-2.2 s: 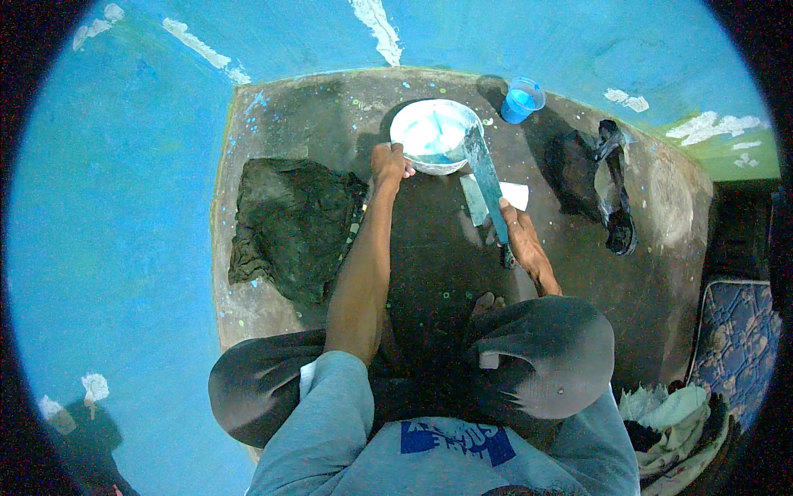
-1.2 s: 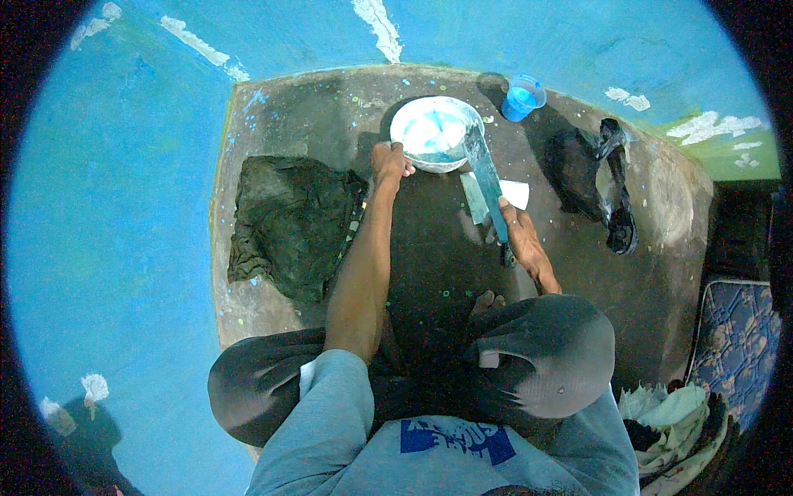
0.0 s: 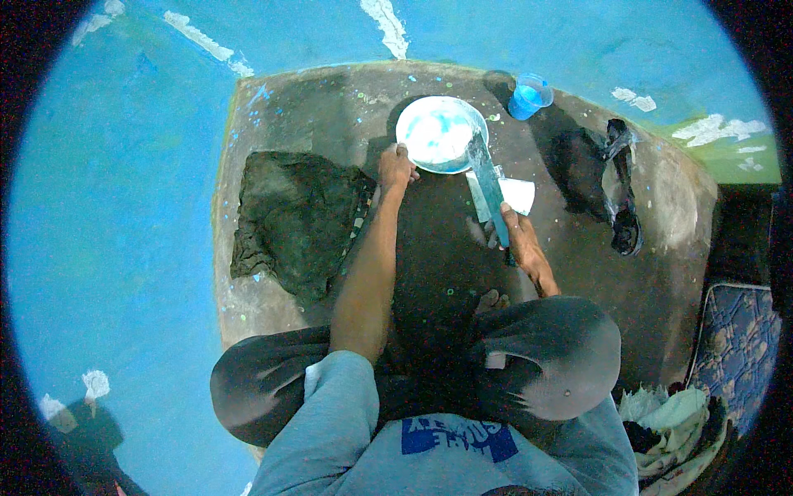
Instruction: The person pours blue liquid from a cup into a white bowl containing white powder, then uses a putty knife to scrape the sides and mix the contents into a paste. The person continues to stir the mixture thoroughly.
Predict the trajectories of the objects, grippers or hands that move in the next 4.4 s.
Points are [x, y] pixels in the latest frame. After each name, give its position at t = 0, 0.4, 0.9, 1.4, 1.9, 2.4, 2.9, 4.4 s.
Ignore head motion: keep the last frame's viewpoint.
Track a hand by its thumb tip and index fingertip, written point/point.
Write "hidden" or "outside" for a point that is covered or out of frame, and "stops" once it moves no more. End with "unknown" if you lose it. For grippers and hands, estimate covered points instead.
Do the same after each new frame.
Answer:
flat blue scraper blade: [488, 184] [493, 170] [479, 170] [487, 169] [493, 183] [483, 178] [472, 174] [490, 188]
right hand: [506, 203]/[493, 224] [512, 196]/[495, 215] [495, 192]/[489, 203] [503, 189]/[492, 211] [511, 204]/[494, 227] [498, 206]/[487, 207] [485, 202]/[481, 199] [503, 213]/[490, 224]

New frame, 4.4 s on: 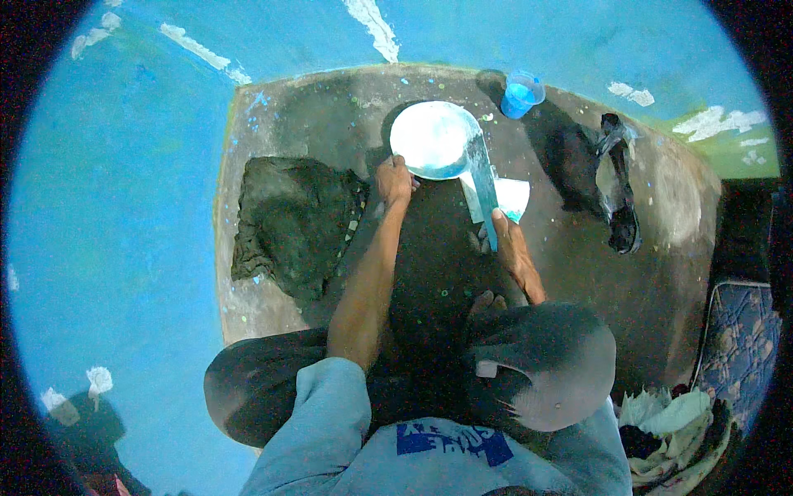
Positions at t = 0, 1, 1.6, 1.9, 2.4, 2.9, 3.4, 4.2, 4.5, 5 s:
flat blue scraper blade: [483, 185] [628, 189] [606, 193] [602, 190] [608, 195] [614, 202] [625, 209] [511, 188] [479, 182] [479, 175]
left hand: [395, 151]/[405, 162] [393, 150]/[402, 163] [394, 151]/[403, 163] [396, 151]/[405, 161] [396, 149]/[403, 161] [394, 150]/[404, 164] [396, 152]/[397, 151] [407, 122]/[413, 113] [398, 140]/[392, 129] [396, 156]/[394, 141]
right hand: [496, 210]/[485, 221] [635, 235]/[641, 224] [610, 193]/[610, 193] [607, 190]/[607, 189] [619, 214]/[619, 206] [626, 224]/[625, 216] [637, 238]/[638, 227] [544, 205]/[539, 194] [511, 192]/[505, 185] [504, 186]/[501, 180]

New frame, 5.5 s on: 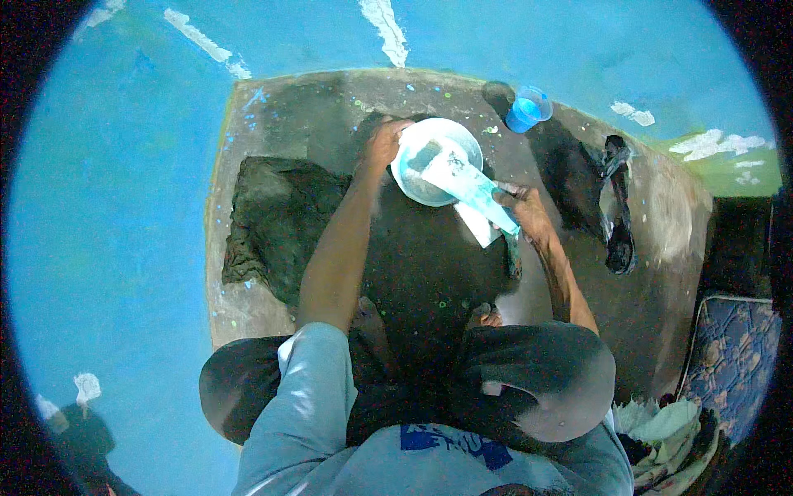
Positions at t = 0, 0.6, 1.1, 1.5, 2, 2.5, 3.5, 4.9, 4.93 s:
flat blue scraper blade: [467, 185] [449, 172] [448, 172] [468, 174] [476, 159] [453, 154] [437, 149] [470, 143] [470, 143]
left hand: [400, 135]/[412, 124] [375, 146]/[378, 141] [382, 149]/[385, 144] [367, 146]/[369, 138] [328, 108]/[330, 102] [317, 114]/[314, 114] [320, 117]/[312, 122] [329, 105]/[322, 108] [329, 105]/[321, 108]
right hand: [498, 196]/[493, 191] [476, 175]/[475, 175] [474, 174]/[472, 170] [495, 177]/[496, 168] [509, 160]/[496, 147] [497, 164]/[469, 157] [475, 152]/[451, 151] [544, 182]/[518, 149] [542, 188]/[517, 152]

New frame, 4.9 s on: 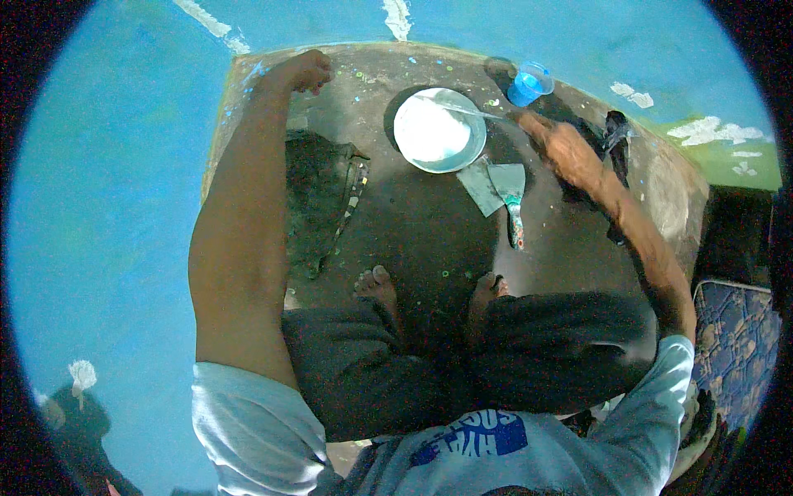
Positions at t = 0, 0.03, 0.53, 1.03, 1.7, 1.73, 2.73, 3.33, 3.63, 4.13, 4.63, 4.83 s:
white bowl: [439, 130] [439, 130] [439, 130] [439, 130] [439, 130] [439, 130] [439, 130] [439, 130] [439, 130] [439, 130] [447, 153] [449, 153]
flat blue scraper blade: [473, 113] [473, 113] [469, 152] [496, 157] [572, 173] [577, 169] [603, 178] [616, 193] [625, 202] [601, 197] [484, 167] [463, 165]
left hand: [331, 76]/[323, 79] [330, 76]/[322, 79] [386, 78]/[381, 77] [393, 114]/[387, 116] [416, 174]/[414, 176] [403, 169]/[400, 170] [395, 155]/[384, 152] [393, 155]/[381, 150] [381, 139]/[379, 139] [394, 157]/[385, 157] [437, 194]/[428, 187] [437, 193]/[441, 191]
right hand: [546, 153]/[521, 120] [544, 158]/[520, 123] [511, 208]/[507, 172] [516, 196]/[518, 172] [587, 210]/[595, 188] [597, 207]/[605, 184] [606, 195]/[608, 182] [627, 214]/[628, 202] [637, 230]/[637, 215] [621, 235]/[622, 212] [506, 192]/[507, 171] [486, 186]/[487, 167]

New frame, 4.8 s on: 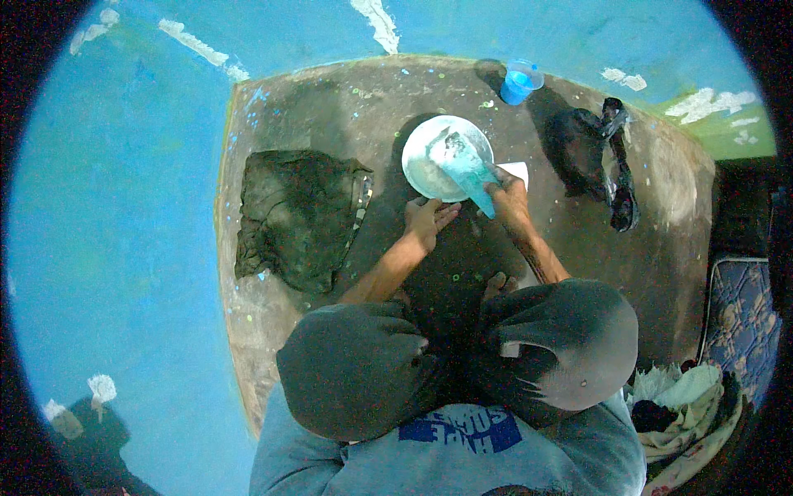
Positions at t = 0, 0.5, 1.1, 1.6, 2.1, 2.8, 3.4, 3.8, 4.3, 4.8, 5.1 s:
white bowl: [446, 157] [444, 159] [443, 144] [428, 133] stops
flat blue scraper blade: [463, 169] [465, 160] [504, 134] [468, 148] [610, 154] [646, 196] [657, 180] [611, 148] [605, 171] [626, 189] [637, 198]
left hand: [441, 199]/[445, 197] [437, 198]/[433, 194] [414, 172]/[401, 164] [408, 163]/[396, 152] [404, 164]/[392, 157] [401, 165]/[396, 165] [400, 165]/[395, 165] [400, 164]/[395, 165] [406, 163]/[399, 163] [402, 164]/[392, 161] [394, 154]/[387, 150]
right hand: [487, 187]/[487, 167] [485, 179]/[484, 162] [521, 166]/[526, 143] [498, 196]/[494, 160] [617, 198]/[631, 168] [654, 228]/[661, 209] [661, 216]/[671, 196] [618, 172]/[622, 171] [611, 176]/[611, 164] [638, 212]/[639, 197] [650, 226]/[651, 210]

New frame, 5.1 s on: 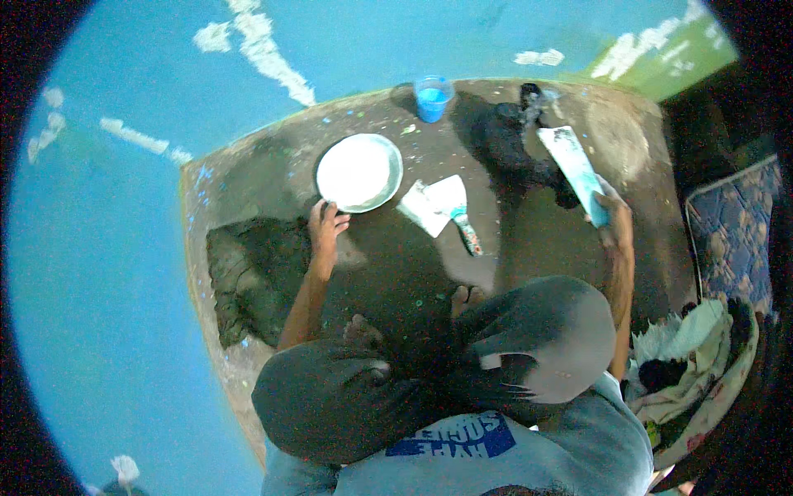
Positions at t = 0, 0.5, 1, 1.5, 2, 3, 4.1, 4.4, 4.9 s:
flat blue scraper blade: [575, 171] [495, 179] [389, 175] [370, 178] [400, 175] [409, 152] [399, 178] [550, 155] [546, 179]
left hand: [331, 204]/[326, 200] [329, 201]/[325, 198] [339, 214]/[331, 205] [334, 223]/[329, 213] [331, 219]/[327, 211] [347, 200]/[335, 190] [349, 204]/[337, 194] stops
right hand: [596, 194]/[593, 178] [529, 198]/[523, 178] [411, 181]/[408, 168] [392, 183]/[387, 169] [426, 177]/[420, 162] [443, 164]/[433, 146] [448, 206]/[428, 178] [573, 191]/[578, 165] [552, 146]/[557, 135]

